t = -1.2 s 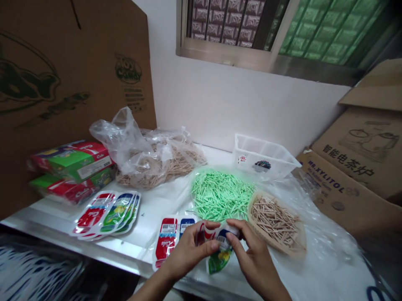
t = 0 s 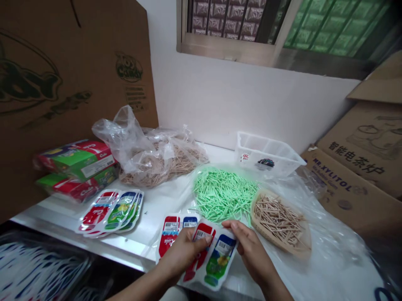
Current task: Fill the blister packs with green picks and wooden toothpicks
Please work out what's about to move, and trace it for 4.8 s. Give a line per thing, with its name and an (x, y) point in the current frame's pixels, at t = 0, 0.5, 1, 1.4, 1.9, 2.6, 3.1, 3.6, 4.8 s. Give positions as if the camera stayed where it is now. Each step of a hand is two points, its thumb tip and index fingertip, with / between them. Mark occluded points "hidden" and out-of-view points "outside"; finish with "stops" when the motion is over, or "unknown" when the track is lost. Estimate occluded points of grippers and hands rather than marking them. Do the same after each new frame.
red and green twin candy pouch: (210, 254) (212, 250) (185, 209) (198, 168) (221, 171) (218, 194) (217, 210) (216, 218) (221, 254)
bunch of green picks: hidden hidden (217, 190) (224, 186) (230, 183) (231, 197) (229, 204) (227, 214) (227, 217)
left hand: (216, 236)/(219, 245) (213, 244)/(211, 259) (185, 205)/(189, 211) (200, 168)/(202, 169) (218, 171)/(221, 168) (216, 188)/(217, 198) (220, 210)/(218, 212) (215, 225)/(223, 217) (228, 226)/(230, 238)
right hand: (233, 223)/(222, 224) (214, 189)/(216, 195) (215, 187)/(217, 188) (224, 188)/(221, 189) (227, 180)/(223, 184) (230, 201)/(224, 198) (234, 213)/(226, 198) (238, 225)/(223, 209) (230, 219)/(232, 225)

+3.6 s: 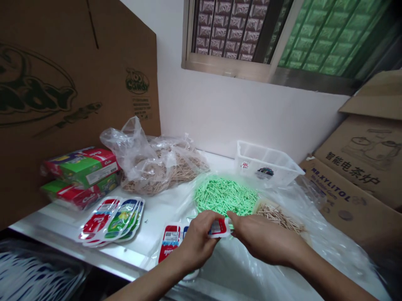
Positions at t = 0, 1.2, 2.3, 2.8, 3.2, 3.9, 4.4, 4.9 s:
red and green twin candy pouch: (218, 227) (224, 265) (222, 266) (222, 266) (224, 265) (225, 268) (212, 235) (200, 231)
bunch of green picks: (229, 223) (229, 226) (226, 226) (226, 227) (226, 227) (226, 231) hidden hidden
left hand: (217, 234)/(225, 226) (230, 235)/(233, 247) (229, 237)/(231, 247) (229, 238)/(233, 251) (230, 242)/(237, 249) (229, 244)/(235, 251) (208, 234)/(211, 223) (196, 249)/(195, 211)
right hand: (240, 234)/(225, 218) (232, 228)/(234, 234) (230, 223)/(226, 222) (231, 227)/(226, 226) (231, 230)/(226, 224) (230, 231)/(228, 235) (234, 236)/(225, 228) (222, 226)/(212, 214)

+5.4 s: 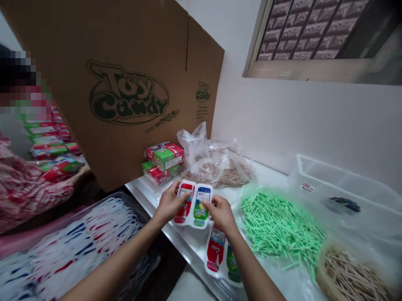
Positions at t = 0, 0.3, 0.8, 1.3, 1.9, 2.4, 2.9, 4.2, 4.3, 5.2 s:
red and green twin candy pouch: (193, 204) (178, 199) (179, 193) stops
red and green twin candy pouch: (224, 255) (224, 255) (224, 247) (235, 241) (252, 258) (241, 236) (248, 204) (274, 196) (272, 196) (274, 212)
bunch of green picks: hidden hidden hidden hidden hidden hidden (285, 209) (292, 212) (293, 213) (297, 224)
left hand: (192, 192)/(190, 184) (182, 186)/(177, 177) (217, 227)/(212, 230) (230, 230)/(237, 223) (265, 249)/(261, 247) (254, 224)/(252, 226) (253, 197)/(250, 205) (280, 195)/(277, 204) (279, 195)/(274, 205) (283, 212)/(283, 219)
right hand: (206, 201)/(204, 205) (191, 191)/(193, 191) (248, 221)/(243, 226) (250, 235)/(245, 231) (266, 255)/(261, 261) (282, 227)/(270, 219) (285, 209)/(284, 210) (293, 209)/(283, 208) (294, 210)/(285, 209) (304, 216)/(289, 218)

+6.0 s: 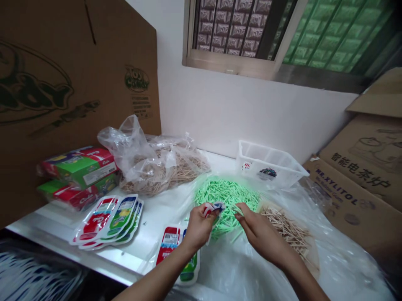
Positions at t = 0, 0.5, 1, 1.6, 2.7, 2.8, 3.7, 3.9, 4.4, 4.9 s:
red and green twin candy pouch: (213, 210) (216, 222) (219, 227) (214, 226) (213, 239) (214, 240) (216, 245) (215, 244) (213, 241) (216, 245)
bunch of green picks: (238, 212) (230, 220) (228, 224) (227, 225) (221, 217) (223, 218) (223, 220) (222, 218) (218, 217) (222, 221)
left hand: (220, 210)/(219, 215) (214, 224)/(223, 212) (216, 231)/(229, 223) (217, 225)/(215, 231) (225, 225)/(221, 233) (223, 225)/(221, 233) (224, 228)/(221, 237) (223, 226)/(220, 236) (219, 224)/(216, 235) (223, 228)/(222, 237)
right hand: (239, 216)/(233, 211) (234, 228)/(237, 233) (234, 230)/(230, 224) (232, 234)/(235, 238) (233, 205)/(225, 207) (228, 215)/(226, 221) (227, 220)/(229, 227) (229, 221)/(228, 227) (229, 223)/(229, 216) (228, 221)/(228, 222)

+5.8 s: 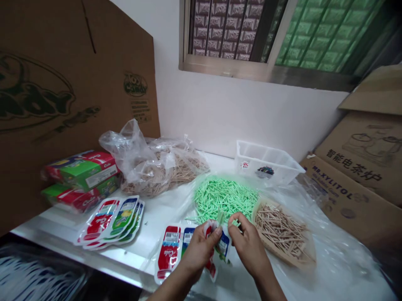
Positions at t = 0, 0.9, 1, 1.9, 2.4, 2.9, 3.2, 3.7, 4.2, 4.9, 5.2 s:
red and green twin candy pouch: (216, 247) (216, 247) (216, 247) (215, 244) (221, 239) (221, 229) (219, 224) (240, 185) (283, 187) (273, 185) (271, 189)
bunch of tan wooden toothpicks: hidden hidden hidden hidden hidden hidden hidden (284, 212) (290, 207) (292, 208) (295, 217)
left hand: (223, 226)/(223, 234) (223, 231)/(223, 237) (222, 230)/(225, 236) (225, 231)/(227, 235) (223, 231)/(224, 242) (223, 224)/(213, 235) (220, 220)/(212, 231) (243, 185)/(245, 187) (282, 187)/(286, 190) (272, 185)/(275, 187) (269, 187)/(273, 191)
right hand: (229, 224)/(227, 226) (223, 221)/(222, 225) (224, 222)/(225, 228) (229, 224)/(227, 205) (240, 231)/(234, 235) (287, 226)/(287, 217) (284, 220)/(284, 221) (287, 214)/(281, 213) (295, 205)/(291, 206) (297, 206)/(288, 203) (297, 206)/(292, 206)

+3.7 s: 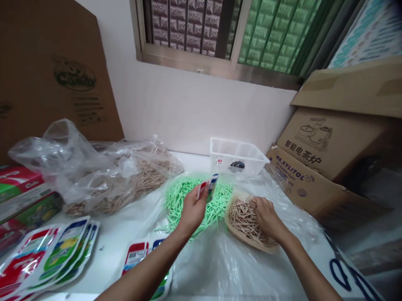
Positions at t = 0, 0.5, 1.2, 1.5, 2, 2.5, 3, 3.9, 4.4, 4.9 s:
red and green twin candy pouch: (207, 187) (249, 183) (241, 182) (239, 185) (232, 206) (194, 212) (196, 221) (204, 236) (214, 251) (196, 290)
bunch of tan wooden toothpicks: (253, 205) (257, 200) (259, 201) (260, 210) (259, 214) (258, 218) (249, 212) hidden hidden (198, 236)
left hand: (210, 187)/(213, 188) (248, 182)/(252, 184) (239, 182)/(243, 183) (237, 184)/(241, 187) (229, 194)/(230, 197) (196, 211)/(198, 212) (197, 220)/(197, 222) (211, 240)/(212, 237) (213, 259)/(220, 251) (203, 243)/(215, 245)
right hand: (255, 206)/(251, 206) (260, 198)/(257, 199) (262, 198)/(256, 196) (261, 198)/(258, 200) unknown

